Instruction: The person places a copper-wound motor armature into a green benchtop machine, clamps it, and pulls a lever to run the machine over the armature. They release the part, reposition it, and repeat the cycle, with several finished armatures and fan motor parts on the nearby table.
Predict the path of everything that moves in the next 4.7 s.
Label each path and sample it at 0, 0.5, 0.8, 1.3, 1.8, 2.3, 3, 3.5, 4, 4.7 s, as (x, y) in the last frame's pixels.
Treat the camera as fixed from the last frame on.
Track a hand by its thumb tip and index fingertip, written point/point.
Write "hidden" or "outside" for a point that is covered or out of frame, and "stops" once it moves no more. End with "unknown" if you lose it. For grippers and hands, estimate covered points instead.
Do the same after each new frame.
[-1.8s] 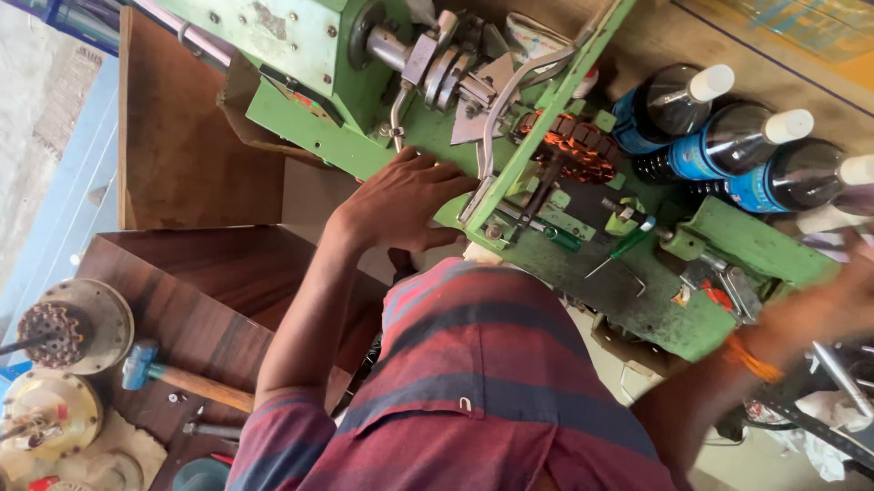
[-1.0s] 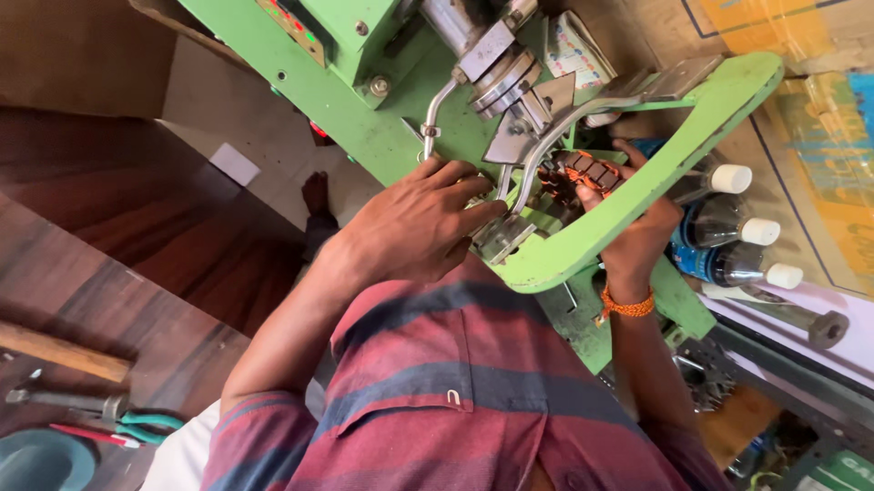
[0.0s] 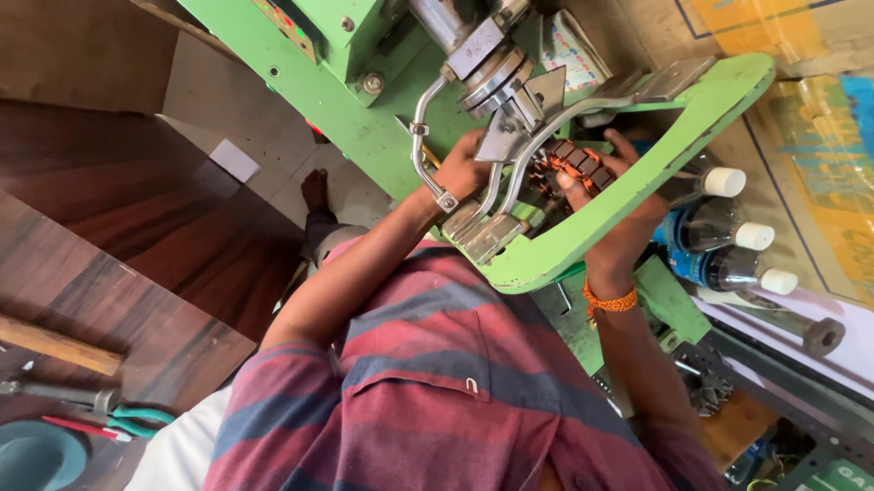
copper-wound motor armature: (574, 170) (573, 166) (575, 164) (571, 157) (571, 150) (569, 171) stops
curved steel winding arm: (418, 130) (418, 130) (418, 130) (420, 124) (415, 127) (415, 127) (415, 127) (415, 127) (424, 118) (448, 82)
steel lever handle: (666, 397) (666, 397) (666, 397) (666, 397) (666, 397) (666, 397) (616, 385) (612, 379) (617, 390) (631, 416)
left hand: (502, 156)/(510, 135) (379, 113)/(410, 90) (457, 220)/(461, 181) (442, 245)/(479, 211) (431, 217)/(467, 187) (405, 79)/(455, 44) (382, 85)/(445, 55) (392, 94)/(423, 65) (440, 207)/(473, 196) (462, 138)/(487, 111)
right hand: (563, 176)/(581, 158) (567, 170)/(585, 145) (563, 167)/(582, 146) (562, 162)/(594, 136) (558, 149)/(592, 127) (683, 213)/(680, 186) (633, 390)/(599, 391) (634, 381)/(632, 375) (607, 173)/(627, 143) (550, 165)/(564, 129)

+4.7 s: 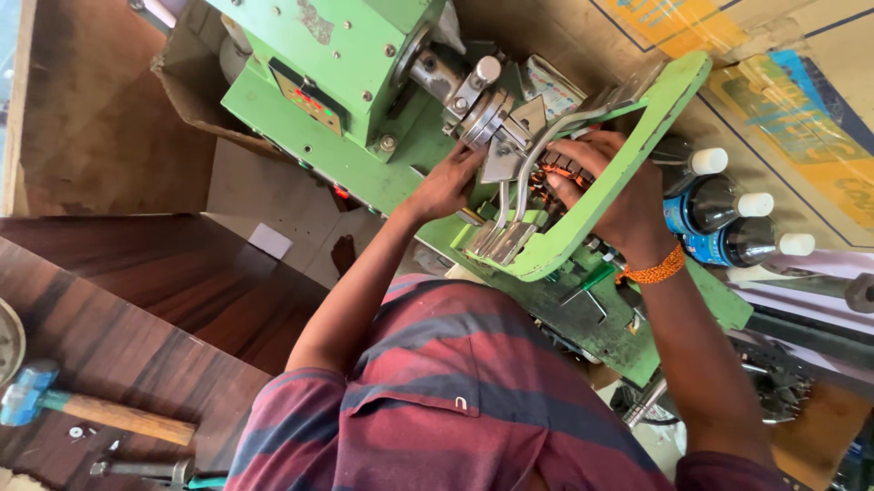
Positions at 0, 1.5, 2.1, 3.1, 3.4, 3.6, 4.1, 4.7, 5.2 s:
copper-wound motor armature: (569, 177) (572, 170) (563, 158) (541, 155) (540, 157) (541, 154) (538, 146) (544, 157) (542, 161)
left hand: (472, 177)/(490, 149) (356, 211)/(348, 196) (376, 227)/(372, 217) (413, 287)/(410, 279) (429, 295)/(426, 288) (426, 300)/(416, 290) (349, 338)/(310, 341) (346, 336)/(304, 344) (387, 317)/(374, 313)
right hand: (553, 176)/(558, 144) (644, 154)/(626, 144) (635, 146)/(637, 130) (611, 134)/(605, 124) (605, 125)/(593, 120) (605, 125)/(583, 134) (598, 118)/(579, 126) (606, 125)/(583, 133) (602, 130)/(590, 149)

